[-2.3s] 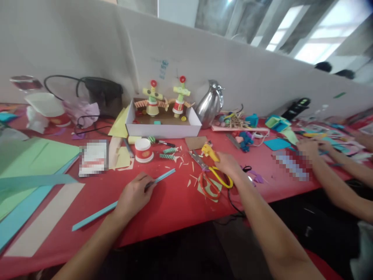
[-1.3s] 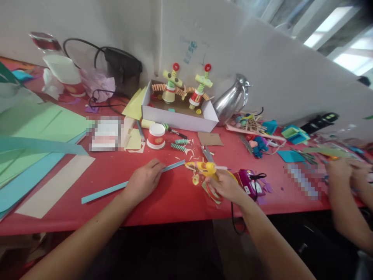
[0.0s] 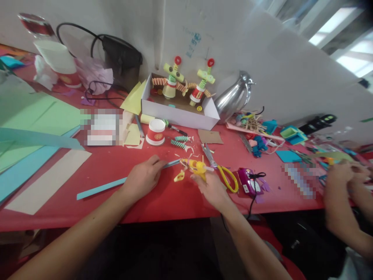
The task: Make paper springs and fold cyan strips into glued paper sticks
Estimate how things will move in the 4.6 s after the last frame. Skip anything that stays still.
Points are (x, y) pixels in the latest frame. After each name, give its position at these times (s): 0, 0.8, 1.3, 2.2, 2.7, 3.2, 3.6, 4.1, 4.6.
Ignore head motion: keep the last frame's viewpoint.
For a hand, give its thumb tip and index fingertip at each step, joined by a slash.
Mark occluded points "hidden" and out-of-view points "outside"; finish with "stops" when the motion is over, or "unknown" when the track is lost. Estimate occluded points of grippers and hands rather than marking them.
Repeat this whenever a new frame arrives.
folded cyan paper strip: (131, 180) (132, 179) (132, 179) (137, 178) (139, 177) (141, 174) (160, 163) stops
yellow hot glue gun: (197, 167) (185, 174) (222, 148) (227, 150) (227, 150) (227, 150) (227, 150) (226, 146) (230, 143)
left hand: (161, 168)/(167, 164) (155, 165)/(160, 166) (160, 167)/(165, 162) (159, 171)/(168, 166) (160, 173)/(169, 166) (160, 171)/(172, 165) (160, 167)/(165, 165) (137, 171)/(147, 166) (136, 171)/(145, 166)
right hand: (191, 173)/(189, 172) (183, 180)/(182, 178) (225, 152)/(226, 146) (186, 166)/(179, 165) (174, 174)/(173, 162) (177, 174)/(176, 163) (189, 165)/(186, 158) (216, 154)/(214, 148) (233, 149)/(236, 144)

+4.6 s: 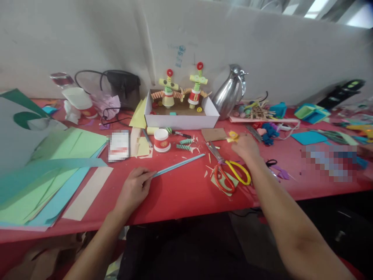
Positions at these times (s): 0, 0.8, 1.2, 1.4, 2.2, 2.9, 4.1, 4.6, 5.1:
folded cyan paper strip: (170, 169) (171, 168) (172, 168) (172, 169) (171, 169) (171, 168) (162, 169) stops
yellow hot glue gun: (234, 136) (204, 169) (198, 172) (196, 174) (189, 178) (207, 177) (228, 165) (224, 163) (206, 168)
small pale yellow paper scrap: hidden (194, 172) (189, 175) (188, 177) (180, 180) (198, 175) (214, 160) (175, 174) hidden
left hand: (150, 177)/(158, 172) (149, 178)/(159, 173) (150, 178)/(159, 173) (150, 178)/(159, 173) (151, 177)/(160, 173) (150, 177)/(160, 173) (206, 171)/(210, 157) (168, 178)/(168, 174) (101, 246)/(106, 238)
right hand: (238, 141)/(240, 136) (197, 173)/(201, 184) (192, 175)/(193, 177) (188, 178)/(188, 173) (193, 179)/(186, 185) (211, 198)/(200, 182) (222, 185)/(217, 169) (220, 172)/(215, 169) (210, 169)/(202, 167)

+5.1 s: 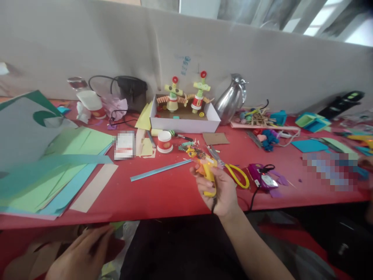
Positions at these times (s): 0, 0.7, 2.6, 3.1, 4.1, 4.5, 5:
yellow hot glue gun: (205, 167) (191, 174) (193, 171) (188, 173) (183, 179) (181, 180) (179, 182)
left hand: (104, 235)/(109, 229) (178, 169)/(179, 171) (101, 241)/(105, 237) (98, 257)/(98, 264) (95, 272)/(103, 266) (137, 221)/(142, 213) (170, 188)/(171, 185)
right hand: (209, 169)/(201, 166) (196, 183)/(188, 179) (192, 182)/(194, 183) (183, 188)/(185, 187) (179, 194)/(181, 191) (175, 197)/(179, 195) (170, 202)/(173, 200)

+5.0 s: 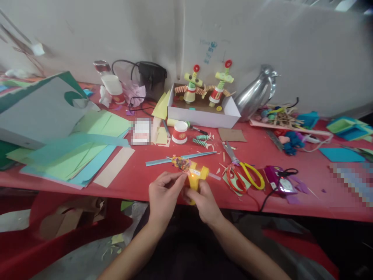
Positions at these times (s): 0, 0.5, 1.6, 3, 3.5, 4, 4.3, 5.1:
yellow hot glue gun: (194, 172) (188, 172) (189, 173) (232, 164) (230, 167) (223, 167) (205, 167) (175, 170)
left hand: (185, 176)/(185, 173) (175, 175)/(175, 174) (177, 180)/(180, 177) unknown
right hand: (183, 189)/(186, 188) (180, 187)/(182, 185) (180, 188)/(185, 187) (223, 172)/(224, 168) (220, 175)/(221, 171) (214, 176)/(214, 175) (198, 177)/(201, 181) (169, 176)/(172, 184)

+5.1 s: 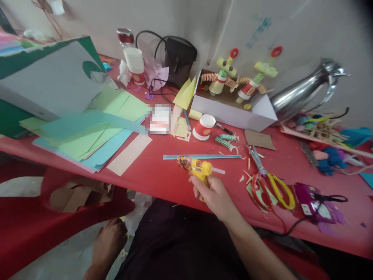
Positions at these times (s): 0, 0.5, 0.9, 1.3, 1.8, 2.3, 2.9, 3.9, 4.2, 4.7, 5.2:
yellow hot glue gun: (199, 169) (187, 166) (185, 166) (184, 165) (186, 165) (191, 164) (205, 165) (237, 166) (225, 167) (258, 167) (292, 159)
left hand: (122, 231)/(126, 232) (127, 212)/(125, 221) (145, 186)/(152, 179) (160, 157)/(167, 157) (160, 157)/(166, 157) (161, 156)/(165, 157) (161, 157)/(165, 157) (161, 155)/(164, 156) (161, 156)/(164, 156) (159, 154)/(161, 155) (159, 156)/(164, 155)
right hand: (193, 175)/(193, 185) (183, 173)/(185, 182) (182, 174)/(184, 185) (181, 174)/(186, 189) (182, 173)/(188, 189) (185, 173)/(190, 189) (197, 173)/(200, 190) (219, 171)/(219, 188) (211, 172)/(213, 188) (236, 170)/(231, 183) (283, 160)/(279, 157)

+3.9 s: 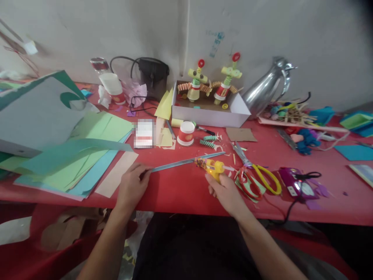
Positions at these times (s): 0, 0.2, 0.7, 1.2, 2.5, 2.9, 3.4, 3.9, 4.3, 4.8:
yellow hot glue gun: (213, 167) (203, 171) (225, 165) (266, 149) stops
left hand: (149, 170)/(152, 170) (149, 170)/(152, 170) (146, 169)/(149, 169) (146, 171)/(152, 169) (179, 160)/(185, 160) (181, 163)/(185, 164) (177, 164)/(185, 162) (176, 165)/(187, 160) (187, 166)/(190, 166) (163, 169)/(172, 164)
right hand: (204, 174)/(208, 190) (197, 176)/(201, 192) (216, 170)/(216, 183) (262, 151)/(260, 149) (199, 158)/(194, 157) (196, 161)/(194, 162) (198, 164)/(193, 162) (206, 165)/(199, 159) (202, 165)/(195, 162) (203, 168)/(196, 163)

